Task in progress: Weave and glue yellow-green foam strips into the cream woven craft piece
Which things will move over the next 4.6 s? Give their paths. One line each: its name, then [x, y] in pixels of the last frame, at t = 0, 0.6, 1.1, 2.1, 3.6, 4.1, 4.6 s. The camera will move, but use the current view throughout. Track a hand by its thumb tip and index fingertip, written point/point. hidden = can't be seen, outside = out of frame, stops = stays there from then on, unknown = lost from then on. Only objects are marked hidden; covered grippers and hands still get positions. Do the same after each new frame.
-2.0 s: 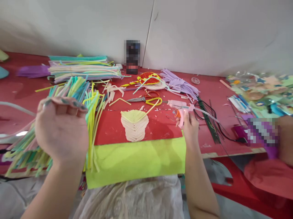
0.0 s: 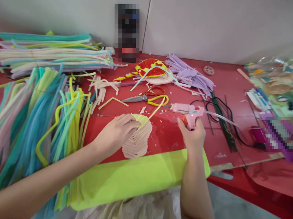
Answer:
pink hot glue gun: [188, 113] [195, 114] [186, 116] [178, 118] [197, 113] [196, 111] [201, 112]
cream and yellow-green woven craft piece: [136, 136] [135, 136] [134, 136] [134, 136] [133, 134] [130, 134] [128, 114]
left hand: [136, 127]/[140, 126] [153, 114]/[153, 113] [151, 113]/[151, 112] [150, 114]/[150, 112] [133, 123]/[136, 116] [134, 126]/[135, 119] [117, 119]/[117, 111]
right hand: [178, 119]/[186, 120] [183, 119]/[193, 118] [179, 123]/[188, 122] [174, 126]/[182, 122] [189, 119]/[193, 120] [187, 118]/[191, 118] [193, 118]/[196, 120]

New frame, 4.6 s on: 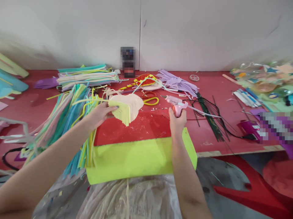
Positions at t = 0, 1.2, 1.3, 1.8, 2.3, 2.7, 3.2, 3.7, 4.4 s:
pink hot glue gun: [177, 104] [176, 104] [175, 104] [173, 112] [171, 114] [172, 114] [163, 116] [154, 113] [153, 112]
cream and yellow-green woven craft piece: [127, 108] [134, 116] stops
left hand: [119, 108]/[120, 105] [136, 110]/[139, 112] [137, 109]/[138, 111] [136, 116]/[139, 116] [136, 115]/[139, 116] [136, 114]/[137, 116] [134, 112]/[136, 114] stops
right hand: [171, 109]/[176, 111] [167, 109]/[175, 110] [165, 111]/[175, 111] [165, 118]/[174, 117] [164, 119]/[174, 117] [165, 120]/[175, 119] [160, 122]/[167, 116] [152, 120]/[157, 113] [152, 120]/[156, 113]

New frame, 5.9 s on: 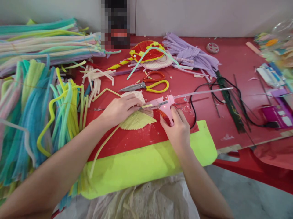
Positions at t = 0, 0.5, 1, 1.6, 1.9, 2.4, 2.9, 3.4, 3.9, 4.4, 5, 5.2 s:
pink hot glue gun: [164, 105] [164, 105] [166, 106] [168, 107] [169, 108] [171, 110] [172, 112] [176, 114] [178, 116] [186, 116] [172, 83] [171, 83]
right hand: [164, 116]/[170, 105] [164, 117]/[170, 106] [166, 118]/[172, 107] [167, 119]/[173, 108] [168, 120]/[174, 110] [170, 121]/[176, 111] [172, 123]/[178, 112] [175, 125]/[182, 115] [177, 128]/[185, 117] [184, 126]/[192, 118] [172, 90]/[178, 86] [165, 97]/[164, 92]

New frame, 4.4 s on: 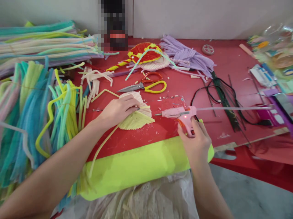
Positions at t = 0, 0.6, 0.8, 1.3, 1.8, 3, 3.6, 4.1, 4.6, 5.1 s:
pink hot glue gun: [183, 115] [169, 83] stops
left hand: [137, 107]/[140, 107] [137, 107]/[139, 109] [137, 107]/[140, 108] [131, 105]/[130, 104] [132, 110]/[132, 110] [133, 110]/[137, 109] [133, 110]/[139, 110] [133, 110]/[140, 110] [144, 123]/[146, 113] [146, 136]/[140, 117]
right hand: [181, 125]/[189, 117] [169, 91]/[175, 86] [162, 97]/[162, 92] [150, 109]/[148, 109] [153, 114]/[149, 112] [156, 118]/[150, 115] [156, 119]/[150, 116] [158, 121]/[150, 116] stops

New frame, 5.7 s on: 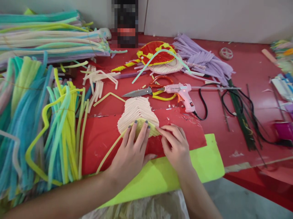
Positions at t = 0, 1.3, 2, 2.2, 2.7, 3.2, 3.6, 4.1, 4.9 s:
left hand: [151, 152]/[150, 130] [148, 146]/[152, 130] [147, 147]/[155, 133] [146, 148]/[155, 133] stops
right hand: [165, 136]/[157, 128] [167, 134]/[160, 130] [168, 134]/[163, 128] [165, 135]/[166, 125] [164, 135]/[163, 124] [163, 134]/[164, 133] stops

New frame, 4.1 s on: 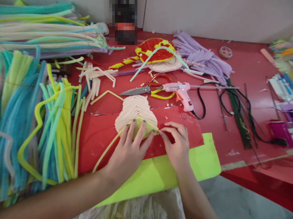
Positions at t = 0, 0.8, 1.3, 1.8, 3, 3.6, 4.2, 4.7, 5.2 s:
left hand: [142, 147]/[153, 133] [142, 147]/[153, 133] [142, 148]/[152, 134] [143, 147]/[151, 133] [143, 147]/[152, 132] [142, 145]/[152, 130] [144, 144]/[144, 127] [146, 150]/[147, 131] [139, 148]/[142, 131]
right hand: [162, 131]/[162, 131] [163, 130]/[161, 131] [162, 131]/[162, 131] [160, 132]/[162, 130] [161, 134]/[156, 129] [157, 137]/[152, 127] [159, 135]/[153, 128] [159, 120]/[155, 114] [148, 108]/[148, 98]

